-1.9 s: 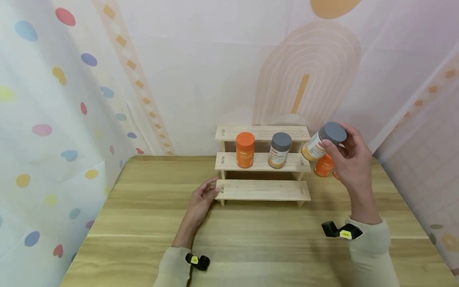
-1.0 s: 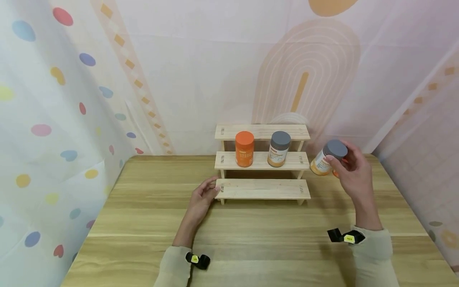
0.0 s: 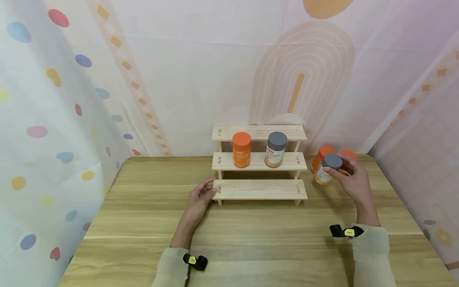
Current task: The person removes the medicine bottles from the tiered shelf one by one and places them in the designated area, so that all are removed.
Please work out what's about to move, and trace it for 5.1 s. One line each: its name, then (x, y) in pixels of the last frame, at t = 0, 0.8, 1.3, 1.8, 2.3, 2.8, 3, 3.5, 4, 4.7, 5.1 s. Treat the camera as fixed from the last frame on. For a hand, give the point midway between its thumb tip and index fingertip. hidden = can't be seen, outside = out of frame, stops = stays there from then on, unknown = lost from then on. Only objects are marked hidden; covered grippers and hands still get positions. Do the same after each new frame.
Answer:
white medicine bottle with grey cap: (328, 170) (329, 175) (330, 176) (334, 177) stops
right hand: (318, 161) (316, 168) (317, 168) (319, 161) (315, 156) (307, 154) (302, 153) (292, 152) (279, 149) (265, 142) (263, 141)

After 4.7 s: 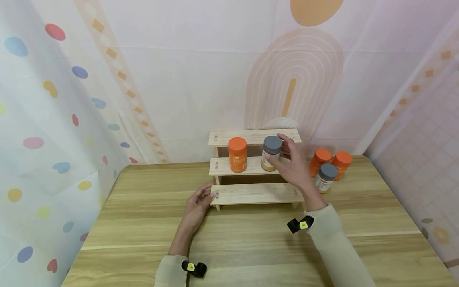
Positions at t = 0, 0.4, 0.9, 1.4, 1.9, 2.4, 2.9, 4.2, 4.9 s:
white medicine bottle with grey cap: (271, 153) (271, 153) (273, 154) (282, 158) (292, 162) (303, 164) (314, 164) (347, 161) (357, 166)
right hand: (261, 146) (259, 145) (261, 145) (269, 148) (280, 152) (291, 155) (302, 154) (336, 152) (346, 157)

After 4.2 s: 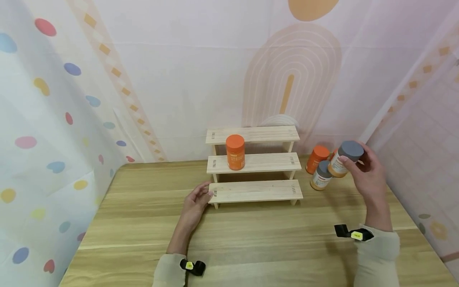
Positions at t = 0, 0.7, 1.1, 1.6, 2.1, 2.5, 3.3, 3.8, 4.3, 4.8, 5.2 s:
white medicine bottle with grey cap: (345, 159) (356, 163) (351, 169) (346, 175) (345, 178) stops
right hand: (334, 149) (344, 154) (340, 159) (335, 165) (334, 167) (335, 167) (338, 155) (326, 151) (304, 152) (283, 157) (273, 158)

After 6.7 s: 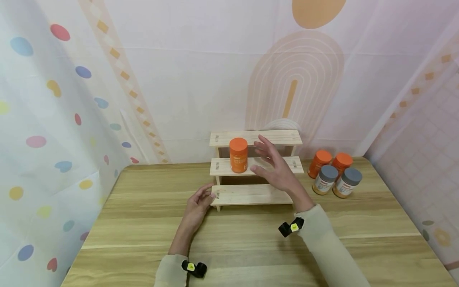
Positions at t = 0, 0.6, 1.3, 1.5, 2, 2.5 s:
right hand: (244, 150) (235, 145) (225, 146) (224, 148) (225, 147) (228, 145)

